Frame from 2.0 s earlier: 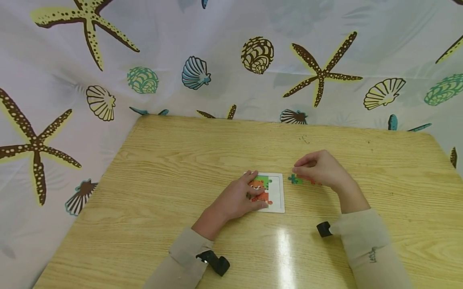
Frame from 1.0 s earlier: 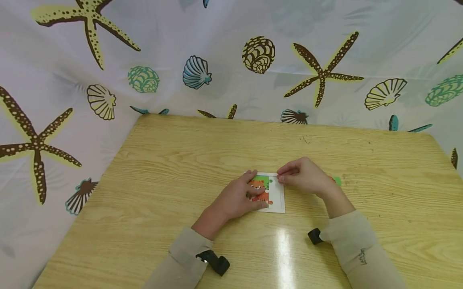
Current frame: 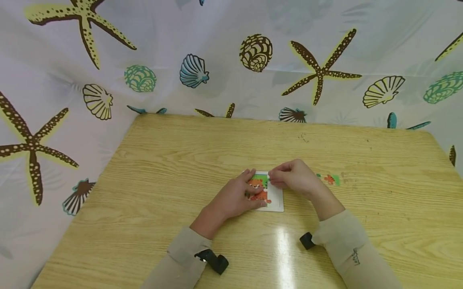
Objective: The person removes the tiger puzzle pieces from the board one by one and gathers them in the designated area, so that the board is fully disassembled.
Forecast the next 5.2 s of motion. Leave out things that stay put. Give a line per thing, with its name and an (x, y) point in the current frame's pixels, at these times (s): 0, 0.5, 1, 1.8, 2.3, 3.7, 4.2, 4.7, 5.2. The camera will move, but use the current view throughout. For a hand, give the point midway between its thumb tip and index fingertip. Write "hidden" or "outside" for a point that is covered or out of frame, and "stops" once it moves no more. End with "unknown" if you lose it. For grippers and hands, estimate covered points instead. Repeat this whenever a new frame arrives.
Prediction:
green puzzle piece with orange tiger ear: (261, 178) (261, 178) (261, 179) (261, 179) (265, 177) (281, 180) (287, 182) (292, 185) (293, 188)
right hand: (254, 171) (256, 169) (253, 172) (252, 174) (255, 172) (268, 174) (273, 175) (277, 178) (278, 181)

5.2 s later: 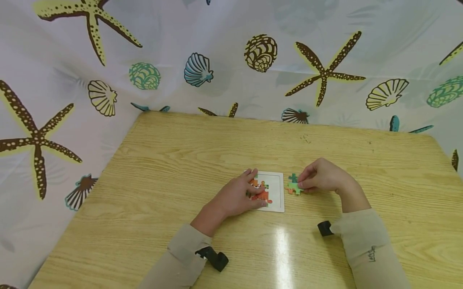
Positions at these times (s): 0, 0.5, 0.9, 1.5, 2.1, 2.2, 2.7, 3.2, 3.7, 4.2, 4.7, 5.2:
right hand: (280, 181) (281, 182) (282, 184) (282, 184) (274, 178) (272, 178) (266, 178) (257, 180) (251, 179) stops

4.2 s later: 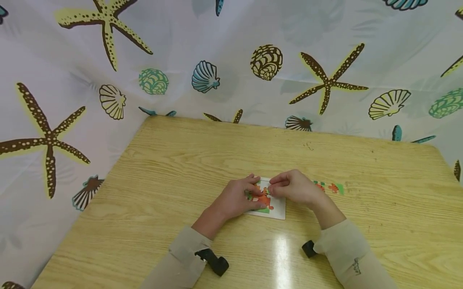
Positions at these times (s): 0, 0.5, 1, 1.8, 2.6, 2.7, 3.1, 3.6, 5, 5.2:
orange tiger face puzzle piece: (265, 195) (265, 194) (265, 194) (264, 194) (268, 195) (268, 193) (269, 192) (273, 192) (287, 190) (290, 189)
right hand: (254, 182) (255, 181) (253, 183) (252, 185) (257, 185) (257, 184) (260, 186) (264, 186) (275, 181) (277, 182)

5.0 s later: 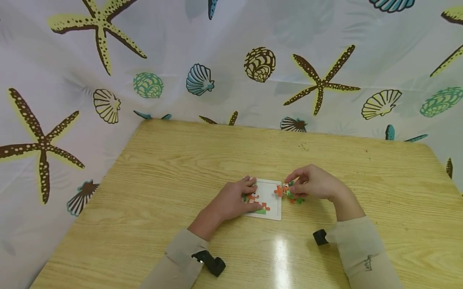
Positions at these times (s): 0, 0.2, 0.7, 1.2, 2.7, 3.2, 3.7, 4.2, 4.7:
orange tiger face puzzle piece: (283, 191) (285, 190) (290, 193) (292, 193) (309, 194) (313, 196) stops
right hand: (271, 182) (273, 182) (277, 184) (279, 185) (294, 187) (297, 189) (299, 192) stops

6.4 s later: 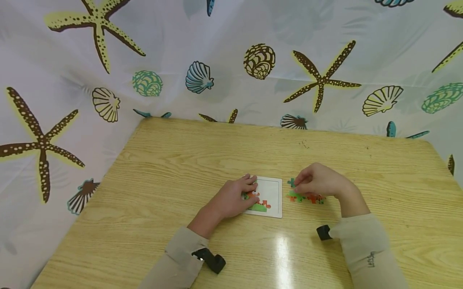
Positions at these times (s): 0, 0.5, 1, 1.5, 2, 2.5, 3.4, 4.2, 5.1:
orange puzzle piece with green grass edge: (261, 206) (261, 206) (261, 206) (261, 206) (261, 206) (261, 206) (260, 206) (262, 205) (271, 201)
right hand: (276, 184) (269, 184) (262, 189) (258, 193) (253, 196) (251, 196) (248, 197) (250, 196) (259, 190)

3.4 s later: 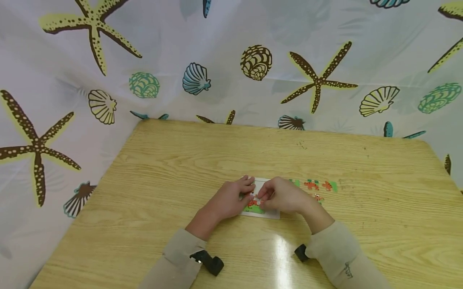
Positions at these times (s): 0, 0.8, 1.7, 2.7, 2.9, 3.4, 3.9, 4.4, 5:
orange puzzle piece with green grass edge: (258, 207) (259, 206) (269, 202) (280, 198) (283, 198) (287, 196) (292, 193) (297, 193) (307, 192)
right hand: (246, 198) (248, 197) (256, 191) (265, 188) (267, 188) (271, 186) (276, 184) (281, 183) (289, 182)

